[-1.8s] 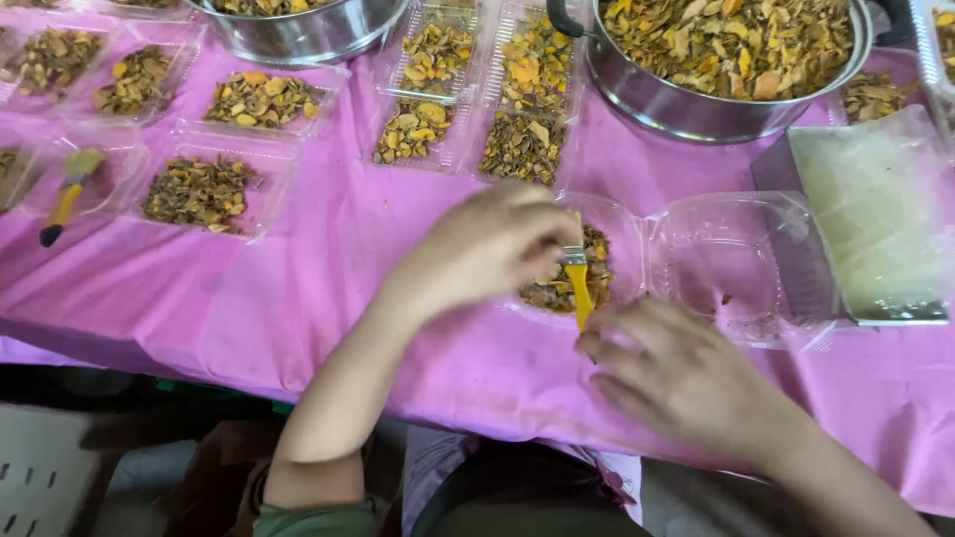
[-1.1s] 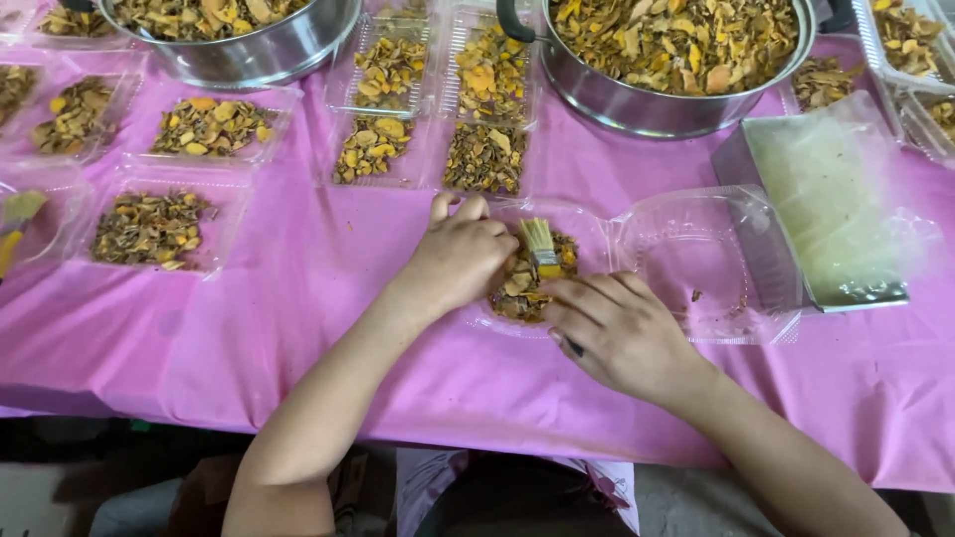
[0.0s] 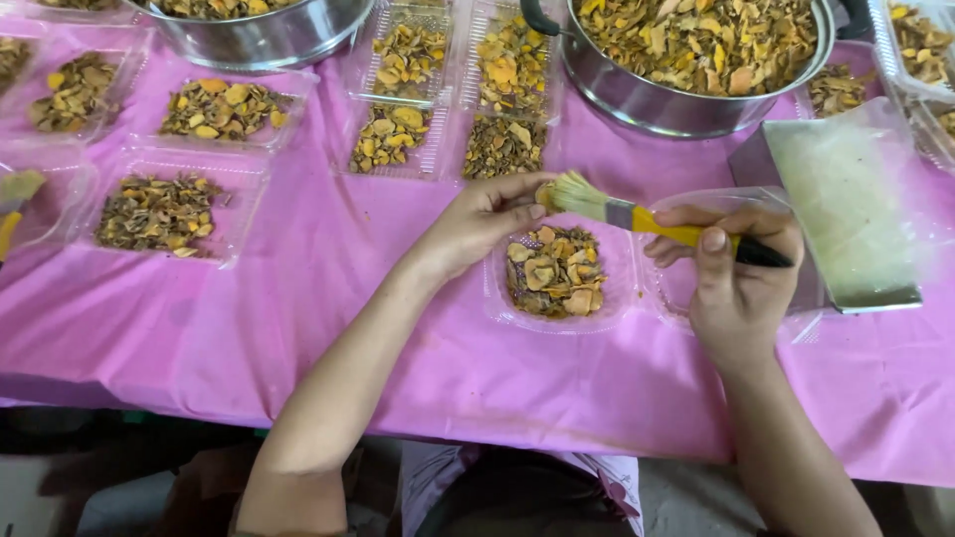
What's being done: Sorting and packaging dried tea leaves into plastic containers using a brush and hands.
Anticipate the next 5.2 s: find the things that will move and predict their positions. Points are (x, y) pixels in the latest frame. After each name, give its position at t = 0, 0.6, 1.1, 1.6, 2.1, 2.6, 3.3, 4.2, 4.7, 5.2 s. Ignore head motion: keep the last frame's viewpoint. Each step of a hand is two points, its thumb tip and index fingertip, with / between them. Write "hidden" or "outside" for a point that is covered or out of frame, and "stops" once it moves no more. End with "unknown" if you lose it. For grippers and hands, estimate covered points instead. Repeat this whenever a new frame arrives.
yellow-handled paintbrush: (662, 224) (644, 240) (634, 250) (674, 233) (647, 243) (630, 265) (674, 225) (792, 232) (875, 197) (862, 210)
oval dried yellow slice: (546, 194) (547, 203) (543, 202) (534, 198) (533, 200) (528, 197) (535, 215) (547, 209) (707, 240) (693, 265)
left hand: (545, 215)/(564, 177) (545, 222)/(562, 183) (538, 224)/(560, 194) (535, 213)/(551, 188) (538, 203)/(540, 193) (527, 197)/(526, 194) (536, 208)/(542, 203) (524, 221)/(517, 217) (660, 249)/(677, 247) (673, 245)/(676, 245)
right hand: (715, 235)/(729, 228) (677, 251)/(691, 242) (675, 265)/(678, 262) (719, 250)/(729, 239) (697, 273)/(711, 262) (667, 273)/(673, 259) (743, 242)/(747, 236) (828, 189)/(848, 188) outside (945, 197)/(937, 192)

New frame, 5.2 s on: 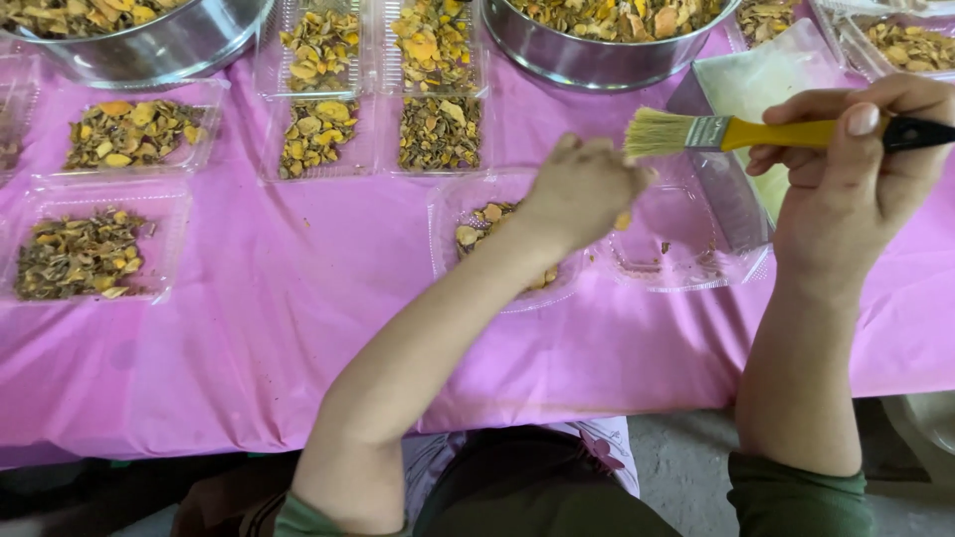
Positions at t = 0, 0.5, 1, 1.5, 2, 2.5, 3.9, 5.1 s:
yellow-handled paintbrush: (788, 134) (706, 148) (734, 137) (632, 173) (609, 199) (579, 224) (598, 189) (729, 124)
oval dried yellow slice: (622, 219) (582, 216) stops
dried yellow-orange slice: hidden hidden hidden (493, 195) (482, 186) (469, 184) (473, 176) (511, 78)
left hand: (621, 198)/(625, 198) (527, 232)/(509, 235) (503, 234)/(485, 235) (494, 200)/(465, 215) (476, 195)/(479, 161) (474, 203)/(481, 173) (459, 175)/(484, 166) (486, 84)/(474, 113)
right hand: (864, 108)/(861, 105) (748, 129)/(768, 115) (804, 112)/(797, 112) (674, 168)/(683, 155) (647, 204)/(651, 191) (600, 218)/(607, 206) (637, 193)/(651, 177) (785, 125)/(801, 122)

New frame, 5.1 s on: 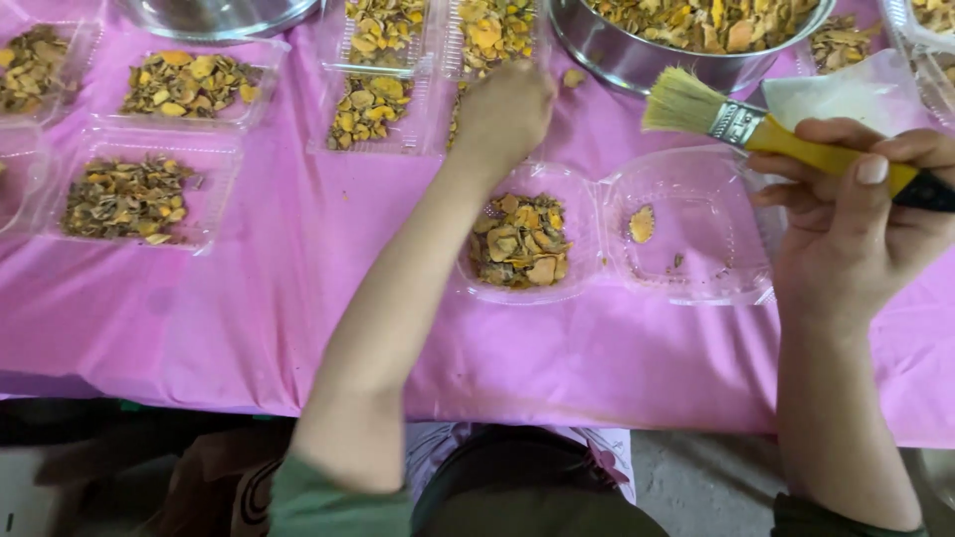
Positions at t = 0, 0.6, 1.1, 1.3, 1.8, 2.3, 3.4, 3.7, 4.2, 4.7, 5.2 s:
yellow-handled paintbrush: (806, 149) (792, 162) (729, 156) (690, 155) (684, 171) (669, 184) (636, 219) (757, 155) (723, 177) (663, 202) (656, 200)
dried yellow-orange slice: (573, 78) (572, 99) (571, 121) (545, 149) (531, 157) (529, 164) (578, 188) (590, 194) (640, 237) stops
left hand: (547, 81)/(529, 109) (586, 81)/(566, 85) (567, 129)/(556, 138) (536, 158)/(535, 161) (520, 175)/(532, 141) (527, 186)/(541, 168) (508, 207)/(530, 205) (564, 191)/(589, 208) (530, 200)/(515, 221) (528, 218)/(517, 230) (524, 191)/(513, 184)
right hand: (869, 157)/(884, 156) (845, 175)/(864, 169) (775, 158)/(794, 149) (743, 153)/(761, 144) (741, 161)/(743, 164) (703, 181)/(717, 175) (672, 231)/(681, 210) (798, 158)/(822, 149) (765, 175)/(785, 169) (690, 196)/(716, 185) (712, 184)/(723, 183)

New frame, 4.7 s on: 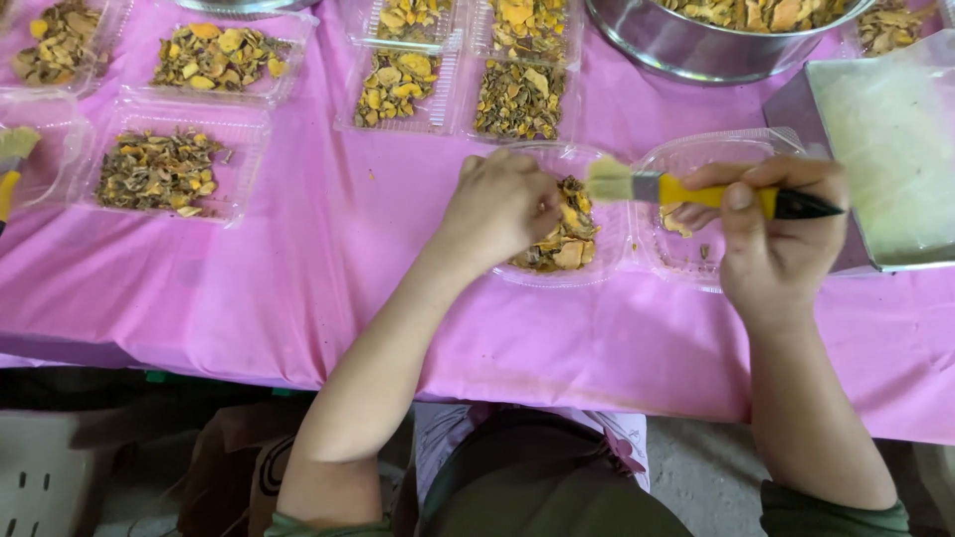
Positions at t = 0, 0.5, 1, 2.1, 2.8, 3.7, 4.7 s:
yellow-handled paintbrush: (704, 194) (695, 191) (683, 202) (685, 199) (649, 217) (685, 185) (691, 191)
left hand: (556, 207)/(544, 219) (557, 179)/(546, 172) (549, 179)/(559, 160) (545, 185)/(554, 168) (541, 176)/(541, 169) (546, 176)/(545, 169) (539, 181)/(554, 152)
right hand: (734, 188)/(761, 177) (756, 176)/(767, 175) (734, 177)/(741, 176) (744, 198)/(748, 193) (689, 202)/(696, 195) (750, 185)/(758, 182) (752, 193)/(766, 190)

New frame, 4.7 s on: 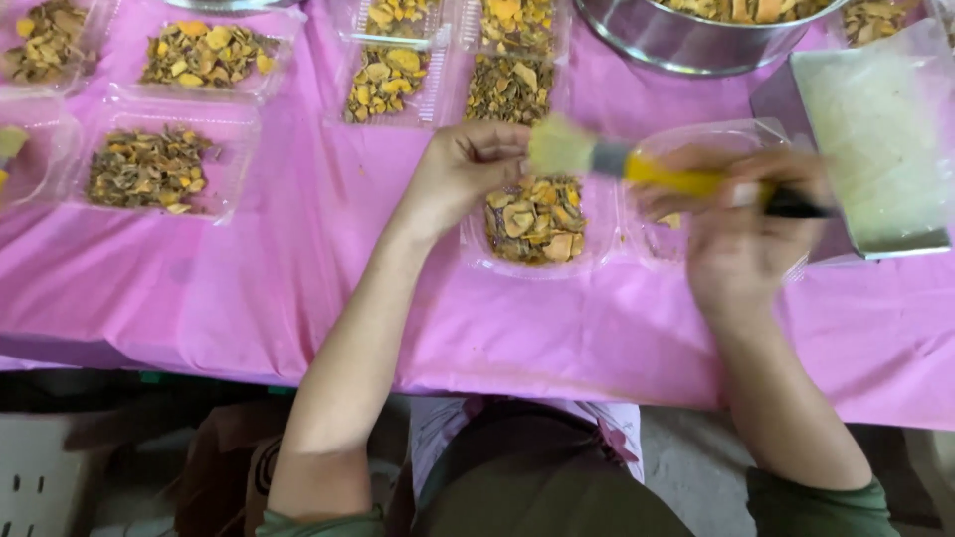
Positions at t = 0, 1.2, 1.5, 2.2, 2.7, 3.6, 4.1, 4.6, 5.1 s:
yellow-handled paintbrush: (675, 176) (753, 173) (662, 191) (667, 178) (658, 184) (666, 185) (691, 185) (630, 214) (641, 191)
small dried brownish slice: (528, 161) (640, 214) stops
small dried yellow slice: hidden hidden (534, 181) (535, 170) (542, 175) (524, 153) (526, 165) (525, 156) (531, 154)
left hand: (526, 171)/(541, 141) (509, 220)/(499, 222) (535, 193)/(510, 205) (530, 174)/(529, 185) (537, 180)/(537, 186) (529, 166)/(543, 169) (530, 169)/(534, 188) (529, 163)/(538, 159) (527, 167)/(533, 155)
right hand: (734, 176)/(748, 173) (790, 141)/(812, 145) (711, 188)/(717, 184) (689, 188)/(708, 174) (699, 191)/(715, 179) (734, 171)/(745, 173) (770, 169)/(768, 166) (683, 186)/(680, 180) (680, 161)/(683, 159)

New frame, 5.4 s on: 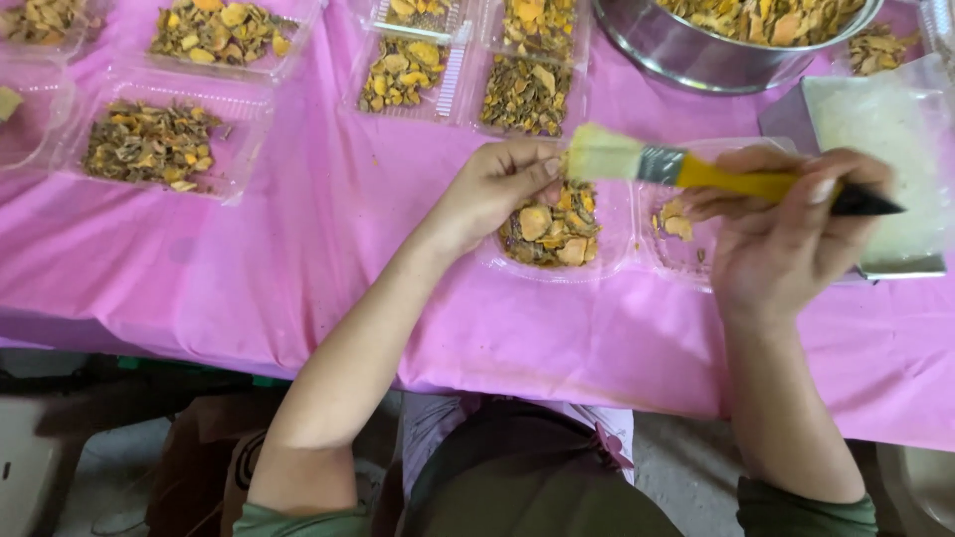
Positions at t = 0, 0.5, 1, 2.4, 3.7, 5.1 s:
yellow-handled paintbrush: (727, 178) (719, 175) (806, 165) (665, 195) (705, 180) (671, 214)
small dried yellow slice: (570, 161) (596, 163) (707, 267) hidden hidden hidden
large dried orange slice: (534, 222) (534, 222) hidden (546, 178) (563, 165) (558, 173)
left hand: (559, 170)/(567, 184) (578, 169)/(585, 178) (543, 185)/(529, 213) (540, 170)/(553, 148) (562, 188)/(565, 163) (551, 197)/(567, 151)
right hand: (809, 170)/(806, 173) (760, 180)/(754, 171) (887, 161)/(877, 166) (705, 210)/(723, 192) (778, 171)/(768, 175) (711, 219)/(716, 202)

